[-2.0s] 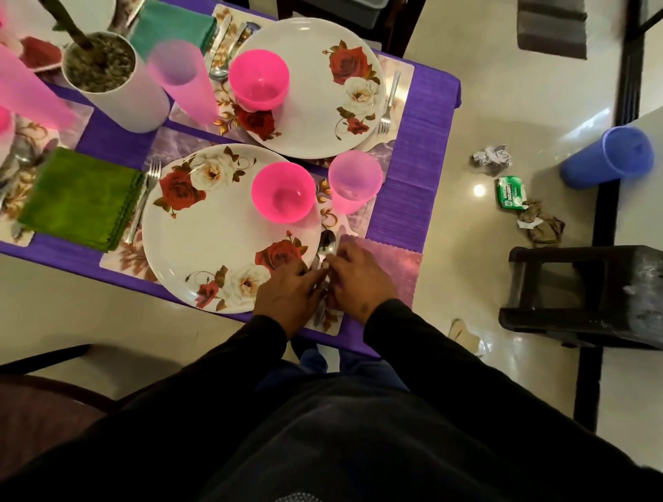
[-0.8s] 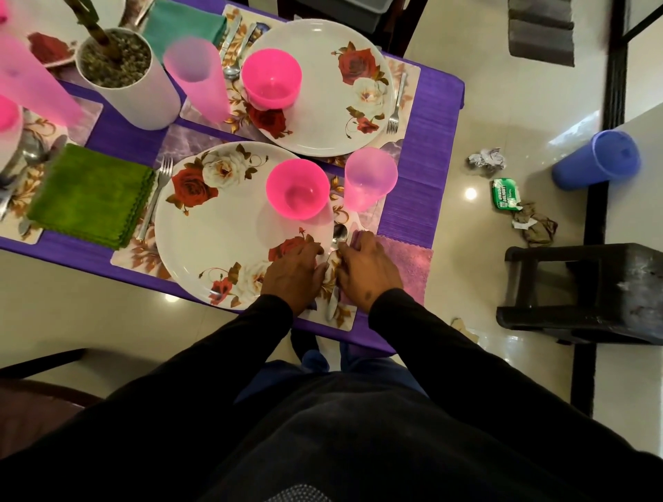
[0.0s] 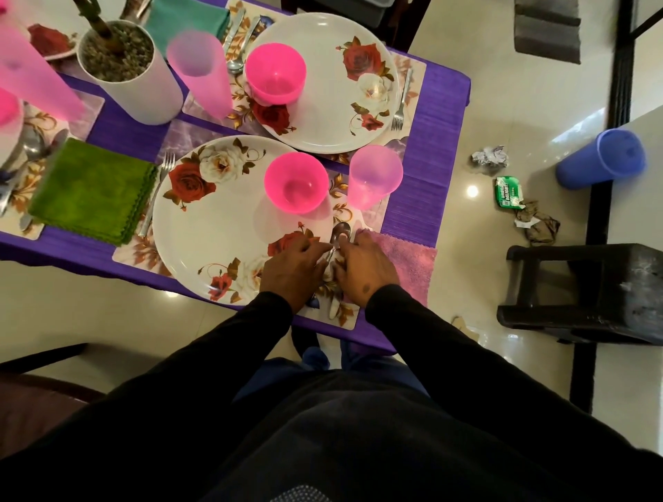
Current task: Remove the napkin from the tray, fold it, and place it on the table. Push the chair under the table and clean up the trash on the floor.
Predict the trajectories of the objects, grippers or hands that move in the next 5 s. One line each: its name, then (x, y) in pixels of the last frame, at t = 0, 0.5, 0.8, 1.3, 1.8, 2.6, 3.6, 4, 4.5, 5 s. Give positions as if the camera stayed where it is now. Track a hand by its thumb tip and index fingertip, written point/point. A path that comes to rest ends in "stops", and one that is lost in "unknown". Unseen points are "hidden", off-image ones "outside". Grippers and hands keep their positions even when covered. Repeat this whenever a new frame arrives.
table knife: (337, 293) (337, 293) (338, 289) (339, 289) (341, 282) (349, 262) stops
pink napkin: (408, 267) (408, 267) (408, 267) (408, 267) (409, 265) (390, 273) (383, 273) stops
left hand: (322, 265)/(323, 250) (320, 274)/(319, 271) (328, 277)/(328, 271) (337, 289)/(338, 276) (338, 291)/(338, 272) (344, 282)/(346, 267) (367, 273)/(372, 247) (393, 270)/(404, 252) (462, 250)/(461, 225) (566, 204)/(562, 179)
right hand: (336, 261)/(341, 235) (343, 268)/(341, 234) (346, 259)/(349, 235) (351, 265)/(357, 242) (352, 264)/(356, 245) (365, 253)/(370, 225) (387, 262)/(397, 237) (402, 257)/(401, 250) (481, 248)/(480, 226) (600, 189)/(591, 165)

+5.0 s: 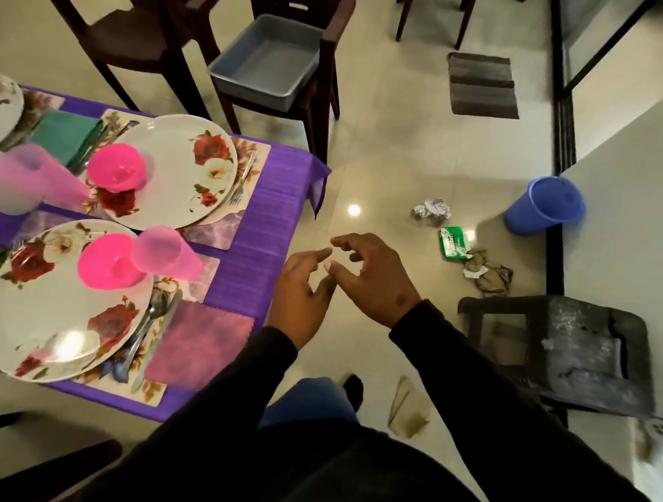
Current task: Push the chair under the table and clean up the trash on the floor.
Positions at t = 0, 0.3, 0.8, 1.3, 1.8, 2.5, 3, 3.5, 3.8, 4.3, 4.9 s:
brown plastic armchair: (295, 57) (295, 57) (295, 57) (295, 57) (295, 57) (295, 57) (299, 46) (291, 53) (283, 60) (275, 55) outside
gray plastic tray: (269, 59) (269, 59) (269, 59) (269, 59) (269, 59) (269, 59) (272, 74) (264, 96) (257, 111) (252, 125) (252, 130)
left hand: (331, 273)/(329, 249) (349, 224)/(347, 211) (368, 89)/(363, 83) (377, 6)/(380, 0) outside (321, 31)/(329, 55) (319, 39)/(324, 45) (310, 66)/(315, 73) (305, 78)/(312, 89) (300, 92)/(311, 107) outside
right hand: (329, 261)/(332, 237) (351, 215)/(351, 197) (376, 71)/(375, 66) outside outside outside outside/(339, 7) (346, 14)/(334, 26) (337, 24)/(328, 35) (323, 32)/(318, 42) outside

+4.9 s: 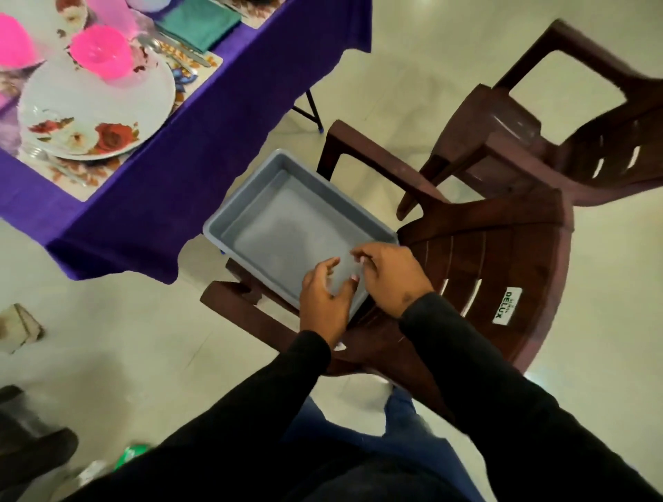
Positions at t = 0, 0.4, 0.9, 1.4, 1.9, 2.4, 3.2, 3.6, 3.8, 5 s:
brown plastic armchair: (414, 285) (414, 285) (409, 296) (422, 280) (414, 265) (403, 265) (383, 256) (383, 254) (385, 257) (387, 231)
gray plastic tray: (295, 233) (295, 233) (307, 240) (305, 240) (300, 233) (294, 228) (286, 220) (289, 218) (290, 218) (309, 181)
left hand: (354, 275)/(340, 258) (556, 393)/(493, 329) (523, 394)/(464, 334) (547, 335)/(482, 300) (508, 311)/(472, 277) (479, 312)/(458, 273) (453, 293)/(439, 256) (504, 275)/(444, 264) (489, 240)/(444, 256) outside
right hand: (368, 259)/(354, 250) (466, 280)/(453, 268) (516, 297)/(510, 275) (519, 278)/(533, 264) (512, 248)/(521, 240) (493, 247)/(503, 238) (464, 225)/(476, 220) (465, 226)/(475, 221) (463, 227)/(472, 221) outside

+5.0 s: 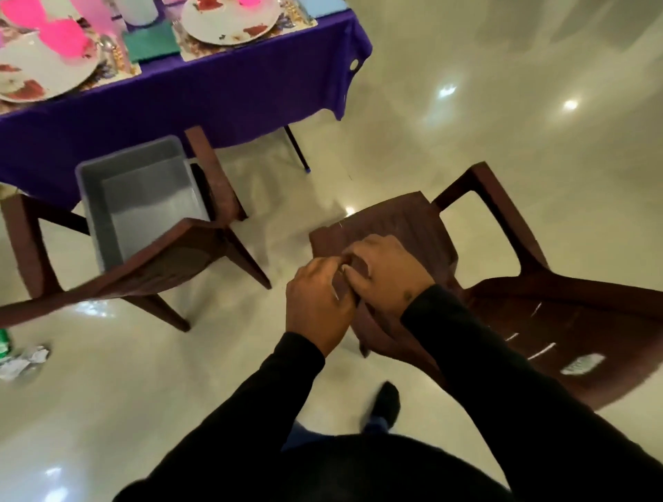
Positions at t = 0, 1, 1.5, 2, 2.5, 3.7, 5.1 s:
brown plastic armchair: (466, 300) (466, 300) (422, 301) (421, 300) (393, 269) (331, 199) (331, 207)
left hand: (347, 278)/(344, 272) (529, 323)/(493, 312) (493, 357)/(457, 357) (478, 376)/(452, 373) (425, 316)/(410, 313) (291, 168)/(289, 169) (289, 185)/(286, 182)
right hand: (344, 268)/(346, 263) (543, 296)/(526, 281) (594, 302)/(588, 291) (590, 311)/(604, 299) (538, 256)/(546, 247) (406, 135)/(415, 130) (401, 145)/(406, 144)

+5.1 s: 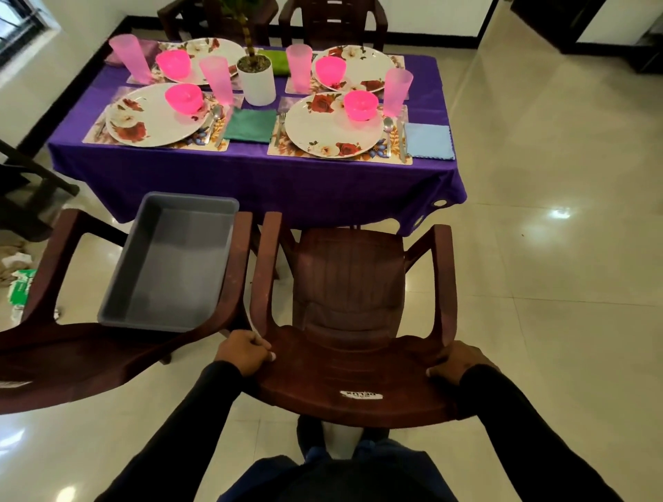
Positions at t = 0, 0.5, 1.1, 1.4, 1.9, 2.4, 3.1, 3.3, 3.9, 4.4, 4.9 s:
brown plastic armchair: (114, 342) (114, 342) (114, 342) (114, 342) (114, 342) (114, 342) (118, 338) (128, 336) (141, 335) (153, 328) (153, 328)
gray plastic tray: (173, 261) (173, 261) (173, 261) (173, 261) (173, 261) (173, 261) (152, 261) (160, 260) (171, 257) (178, 257) (178, 257)
left hand: (272, 356)/(270, 352) (274, 352)/(274, 348) (275, 352)/(275, 351) (274, 353)/(274, 353) (267, 333)/(256, 337) (14, 307)/(13, 304) outside outside outside (19, 313)/(8, 297) (220, 351)/(224, 334)
right hand: (423, 371)/(435, 364) (429, 367)/(447, 356) (428, 367)/(446, 353) (431, 367)/(449, 354) (397, 325)/(413, 317) (183, 331)/(195, 323) (124, 360)/(130, 354) (128, 356)/(142, 349) (135, 351)/(143, 344) (139, 326)/(164, 318) (211, 335)/(219, 329)

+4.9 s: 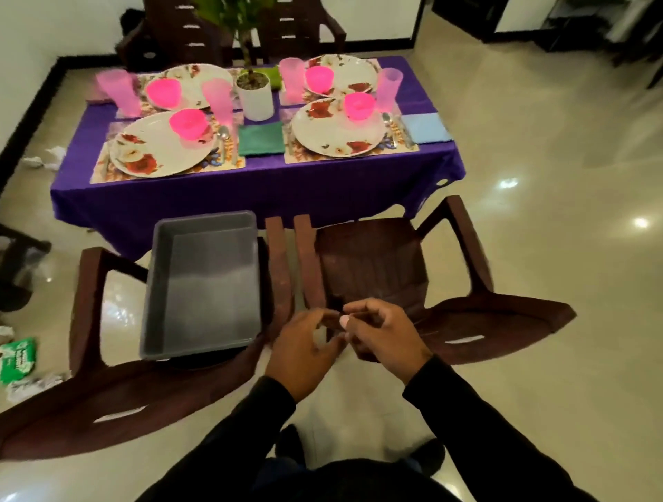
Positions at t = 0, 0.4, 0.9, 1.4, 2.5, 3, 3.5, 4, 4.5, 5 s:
left hand: (346, 333)/(343, 317) (565, 301)/(567, 287) (627, 247)/(604, 240) (656, 145)/(632, 136) (517, 16)/(501, 17) outside outside (342, 9)/(333, 16) (340, 30)/(330, 38) (344, 40)/(335, 48)
right hand: (342, 318)/(342, 312) (566, 290)/(558, 285) (622, 244)/(611, 244) outside outside outside outside outside (334, 24)/(321, 30) (341, 31)/(332, 39)

